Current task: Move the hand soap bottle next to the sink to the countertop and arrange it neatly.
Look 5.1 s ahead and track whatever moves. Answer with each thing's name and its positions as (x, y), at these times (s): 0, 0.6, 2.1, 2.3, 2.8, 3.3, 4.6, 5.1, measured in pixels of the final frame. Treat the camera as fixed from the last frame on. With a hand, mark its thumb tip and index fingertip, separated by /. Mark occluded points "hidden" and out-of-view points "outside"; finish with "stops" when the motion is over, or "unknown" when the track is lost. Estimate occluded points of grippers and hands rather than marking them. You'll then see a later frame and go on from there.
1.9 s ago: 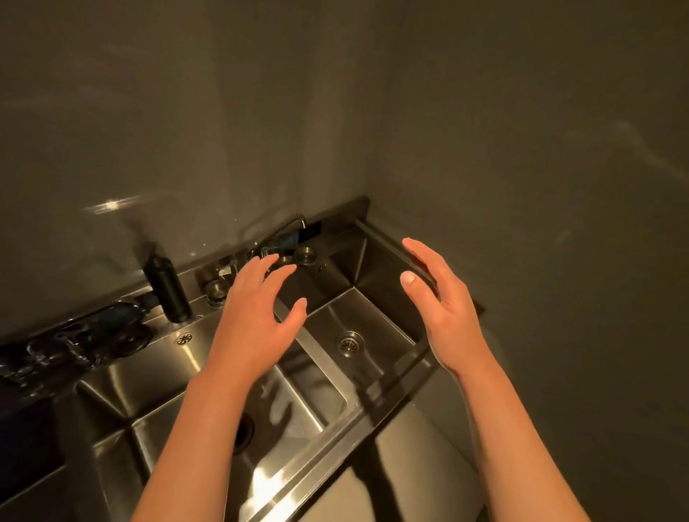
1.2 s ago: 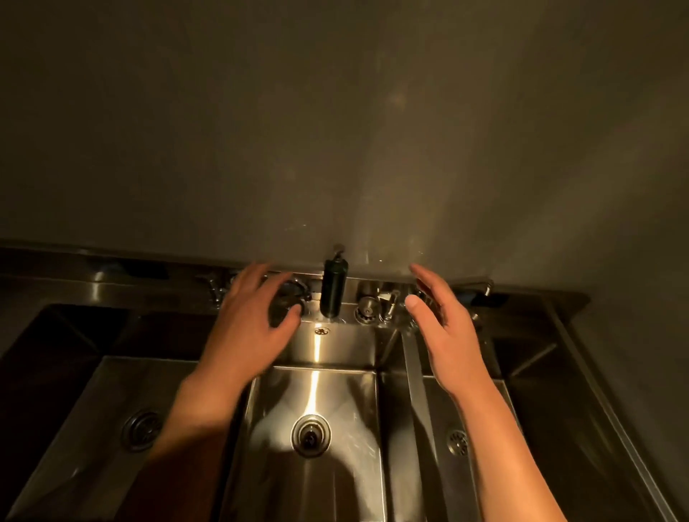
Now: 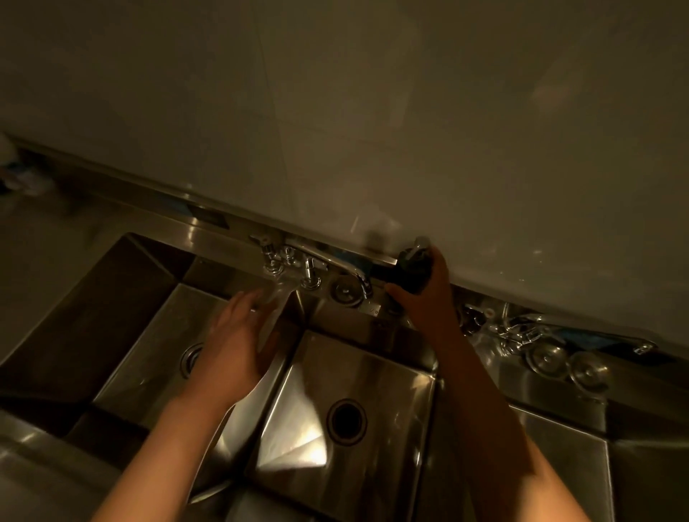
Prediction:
dark green pump soap bottle: (408, 278) (418, 283) outside outside hidden outside outside outside
left hand: (278, 339)/(275, 306) (275, 338)/(273, 306) outside outside unknown
right hand: (386, 288)/(427, 250) (409, 284)/(434, 259) outside outside unknown

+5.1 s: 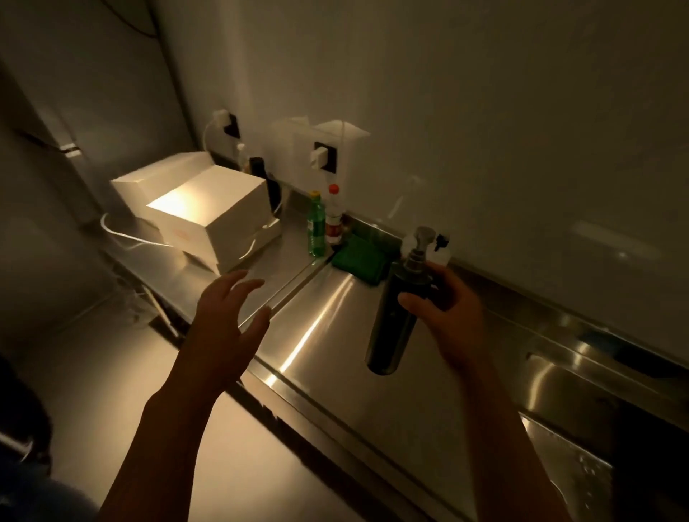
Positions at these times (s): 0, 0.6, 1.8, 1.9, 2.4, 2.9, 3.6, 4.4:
dark green pump soap bottle: (399, 312) (488, 301) (478, 272) (474, 270) (460, 266) stops
left hand: (270, 312)/(263, 282) (374, 285)/(376, 264) (397, 257)/(399, 238) (396, 256)/(398, 237) (386, 258)/(387, 242) (384, 258)/(387, 240) (384, 261)/(388, 243) (389, 261)/(394, 242)
right hand: (401, 298)/(416, 264) (490, 289)/(510, 259) (478, 272)/(494, 248) (474, 268)/(490, 247) (463, 267)/(474, 250) (459, 271)/(470, 256) (452, 266)/(468, 255) (426, 266)/(468, 258)

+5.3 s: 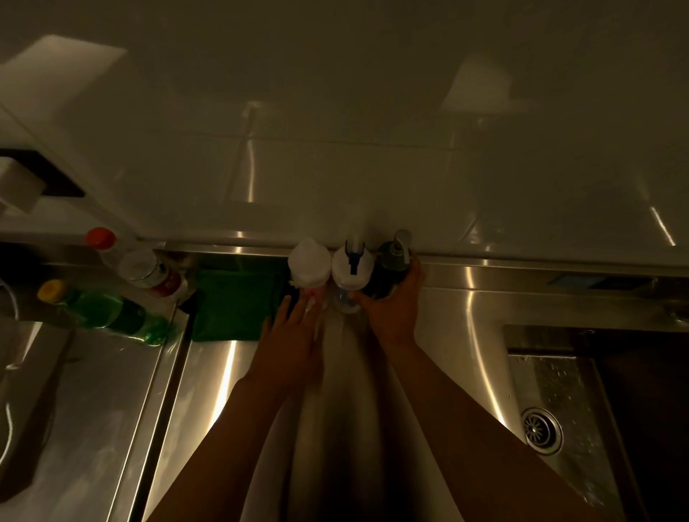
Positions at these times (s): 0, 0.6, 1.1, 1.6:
left hand: (322, 340)/(317, 294) (325, 348)/(326, 307) stops
right hand: (350, 286)/(406, 253) (371, 301)/(421, 274) (343, 351)/(347, 315) (339, 345)/(342, 312)

